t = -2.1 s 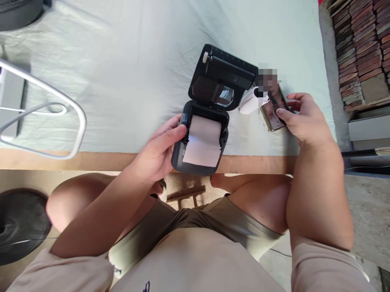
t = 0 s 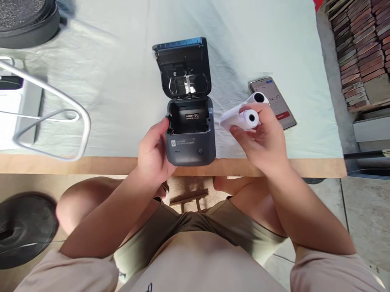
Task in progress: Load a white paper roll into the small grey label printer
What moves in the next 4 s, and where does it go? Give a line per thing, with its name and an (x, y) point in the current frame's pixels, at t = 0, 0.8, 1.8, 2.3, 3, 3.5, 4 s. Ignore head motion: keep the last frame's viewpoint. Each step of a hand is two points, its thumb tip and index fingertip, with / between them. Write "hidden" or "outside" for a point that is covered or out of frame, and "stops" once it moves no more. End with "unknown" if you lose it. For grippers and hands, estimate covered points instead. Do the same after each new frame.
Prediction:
small grey label printer: (190, 128) (193, 130) (201, 139) (204, 137) (197, 148) (192, 137) hidden
white paper roll: (242, 120) (228, 129) stops
white paper roll: (256, 100) (247, 98) (200, 131) (203, 145) (185, 179) (190, 160) hidden
left hand: (168, 116)/(178, 119) (170, 116)/(181, 119) (189, 124)/(194, 122) (205, 153)/(196, 119) unknown
right hand: (231, 129)/(237, 115) (240, 112)/(245, 91) (211, 139)/(209, 139) (190, 163)/(194, 138) (204, 163)/(215, 139) (220, 150)/(225, 129) (229, 143)/(234, 129)

